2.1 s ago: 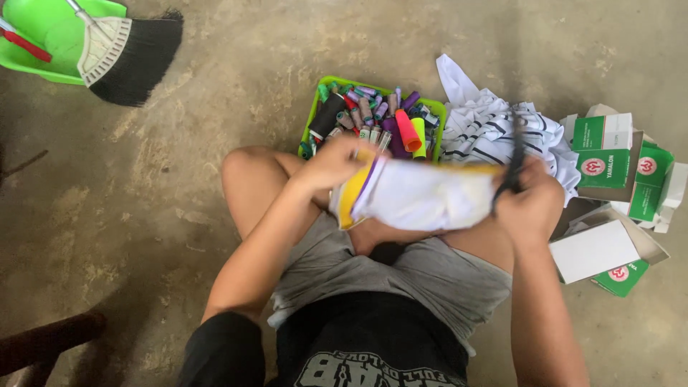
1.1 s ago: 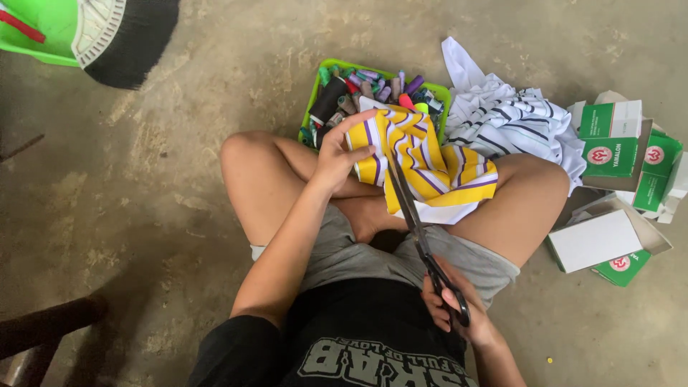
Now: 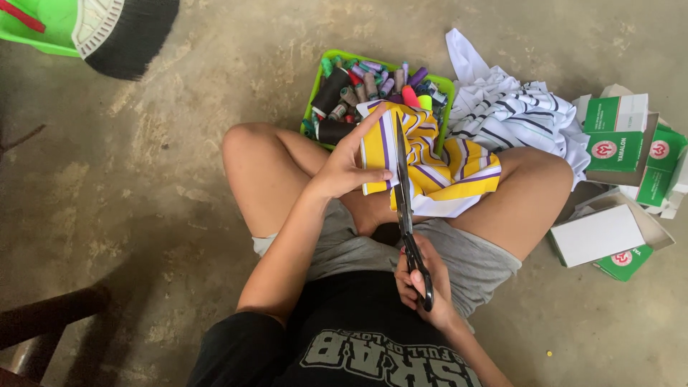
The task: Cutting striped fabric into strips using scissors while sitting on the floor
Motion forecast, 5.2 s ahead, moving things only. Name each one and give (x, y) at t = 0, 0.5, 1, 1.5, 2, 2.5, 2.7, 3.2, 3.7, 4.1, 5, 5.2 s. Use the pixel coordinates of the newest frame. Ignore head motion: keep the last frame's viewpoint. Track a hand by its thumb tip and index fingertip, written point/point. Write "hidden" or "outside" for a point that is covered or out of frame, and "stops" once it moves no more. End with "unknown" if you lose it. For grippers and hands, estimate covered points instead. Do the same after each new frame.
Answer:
left hand: (393, 175)/(387, 107) (393, 180)/(384, 110) (389, 161)/(386, 113) (388, 164)/(385, 106) (396, 180)/(392, 109) (394, 185)/(390, 113) (389, 156)/(389, 112) (401, 181)/(391, 106) (399, 184)/(391, 105) (396, 188)/(385, 104) (390, 167)/(389, 112) (397, 181)/(394, 110)
right hand: (412, 272)/(402, 248) (407, 272)/(398, 245) (401, 268)/(399, 243) (402, 277)/(400, 235) (402, 275)/(399, 247) (395, 270)/(403, 233) (403, 270)/(400, 237) (404, 281)/(398, 238) (401, 277)/(401, 238) (399, 274)/(400, 236) (401, 276)/(401, 238) (401, 281)/(398, 241)

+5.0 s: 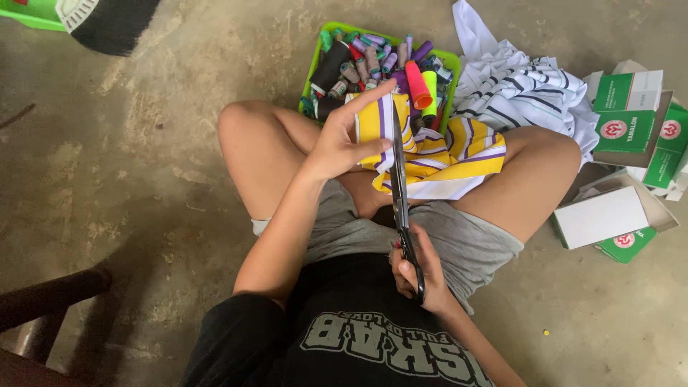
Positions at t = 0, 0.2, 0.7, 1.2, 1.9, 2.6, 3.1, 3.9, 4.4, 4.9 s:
left hand: (393, 148)/(393, 89) (399, 163)/(398, 86) (399, 167)/(392, 82) (397, 149)/(398, 88) (394, 164)/(400, 81) (402, 171)/(400, 83) (395, 137)/(399, 86) (408, 171)/(404, 86) (410, 171)/(404, 86) (394, 140)/(399, 87)

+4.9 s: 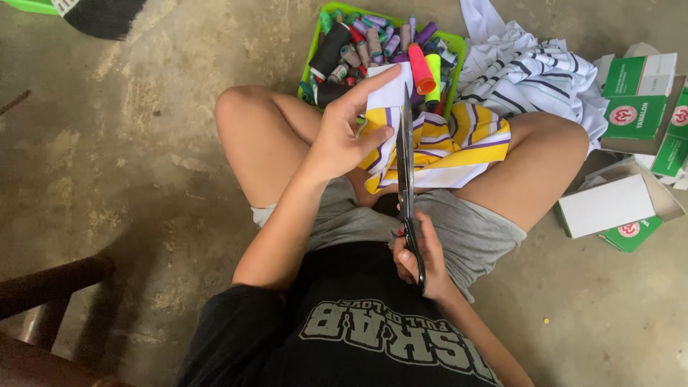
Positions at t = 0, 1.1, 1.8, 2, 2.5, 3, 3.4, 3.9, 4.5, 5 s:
black scissors: (406, 189) (414, 185) (414, 184) (414, 183) (411, 182) (414, 183) (419, 182) (464, 182) (424, 192) (445, 178)
narrow yellow and white fabric strip: hidden hidden hidden hidden hidden hidden hidden (369, 153) (391, 215) (314, 111)
left hand: (393, 126)/(399, 71) (383, 130)/(389, 131) (381, 126)/(388, 129) (382, 126)/(389, 129) (384, 130)/(391, 133) (387, 138)/(395, 141) (396, 143)/(399, 142) (361, 129)/(360, 116) (397, 219)/(420, 228) (303, 60)/(304, 39)
right hand: (400, 253)/(402, 210) (405, 253)/(403, 205) (403, 249)/(404, 203) (401, 245)/(402, 204) (403, 243)/(393, 213) (396, 244)/(393, 229) (396, 239)/(401, 221) (446, 223)/(471, 191) (432, 224)/(442, 185) (359, 240)/(354, 242)

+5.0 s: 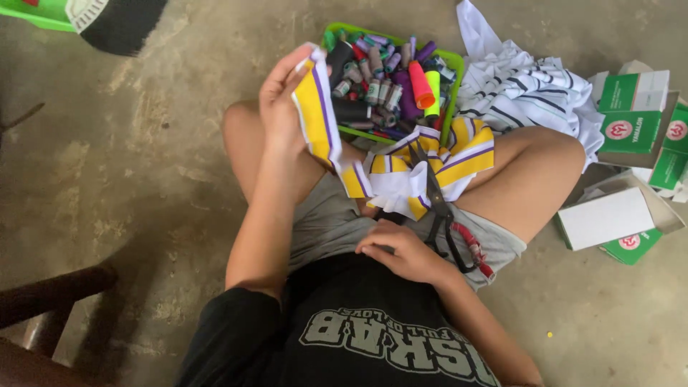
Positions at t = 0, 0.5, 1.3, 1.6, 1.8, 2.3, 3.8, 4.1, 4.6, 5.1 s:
black scissors: (436, 201) (436, 201) (436, 201) (436, 201) (436, 201) (436, 201) (436, 201) (436, 201) (436, 201) (449, 196)
narrow yellow and white fabric strip: (320, 124) (365, 213) (414, 229) (455, 251) (404, 219) (391, 214) (463, 111) (668, 16) (489, 32) (489, 32)
left hand: (311, 76)/(312, 57) (370, 209)/(384, 202) (422, 258)/(431, 201) (412, 219)/(429, 205) (402, 218)/(409, 205) (389, 202)/(394, 181) (363, 181)/(382, 168) (401, 238)/(405, 230) (399, 236)/(395, 231) (407, 188)/(409, 177)
right hand: (363, 249)/(358, 251) (366, 210)/(386, 170) (423, 246)/(432, 253) (505, 283)/(509, 281) (427, 233)/(451, 188) (388, 250)/(380, 242) (475, 136)/(482, 120) (597, 58)/(667, 24) (458, 183)/(465, 145) (434, 210)/(449, 195)

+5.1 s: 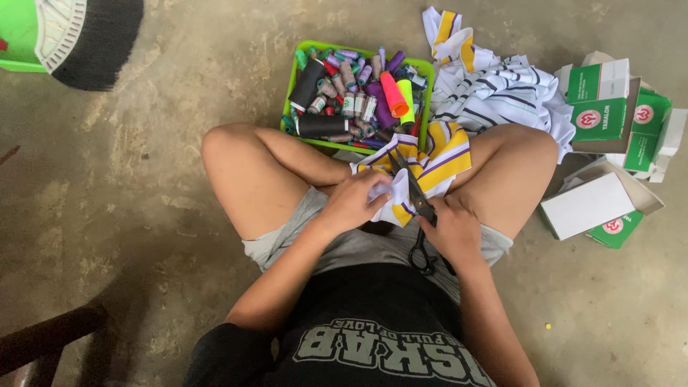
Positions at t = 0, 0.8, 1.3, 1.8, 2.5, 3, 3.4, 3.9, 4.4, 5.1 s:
black scissors: (423, 206) (429, 194) (405, 173) (400, 168) (390, 158) (377, 162) stops
yellow striped fabric piece: (412, 174) (411, 175) (379, 216) (354, 214) (326, 212) (338, 206) (434, 219) (367, 228) (450, 195) (386, 204)
left hand: (389, 198)/(390, 187) (385, 190)/(383, 196) (338, 228)/(347, 214) unknown
right hand: (418, 216)/(432, 199) (427, 204)/(440, 193) (405, 176)/(414, 164) (405, 180)/(413, 168) (393, 166)/(401, 151) (390, 219)/(386, 204) (483, 218)/(493, 177) (398, 238)/(401, 216) (560, 183)/(578, 163) (447, 196)/(439, 198)

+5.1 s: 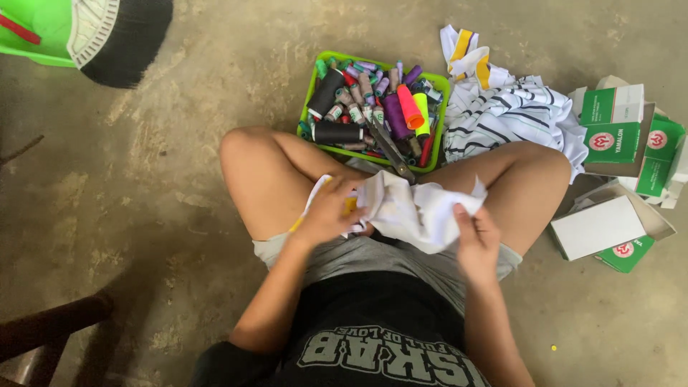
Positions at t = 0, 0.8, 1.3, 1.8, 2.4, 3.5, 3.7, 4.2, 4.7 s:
yellow striped fabric piece: (398, 212) (384, 203) (387, 210) (373, 209) (375, 236) (388, 235) (451, 220) (537, 230) (523, 233)
left hand: (367, 214)/(367, 193) (367, 162)/(396, 173) (350, 167)/(364, 181) (388, 211)/(396, 214) (396, 253)/(402, 237) (394, 263)/(379, 254) (374, 231)/(374, 227) (383, 213)/(379, 199) (324, 181)/(333, 174)
right hand: (459, 208)/(451, 209) (399, 238)/(418, 196) (433, 230)/(445, 210) (391, 244)/(391, 214) (392, 256)/(390, 242) (417, 233)/(419, 244) (496, 213)/(498, 219) (636, 253)/(622, 246) (628, 259)/(628, 240)

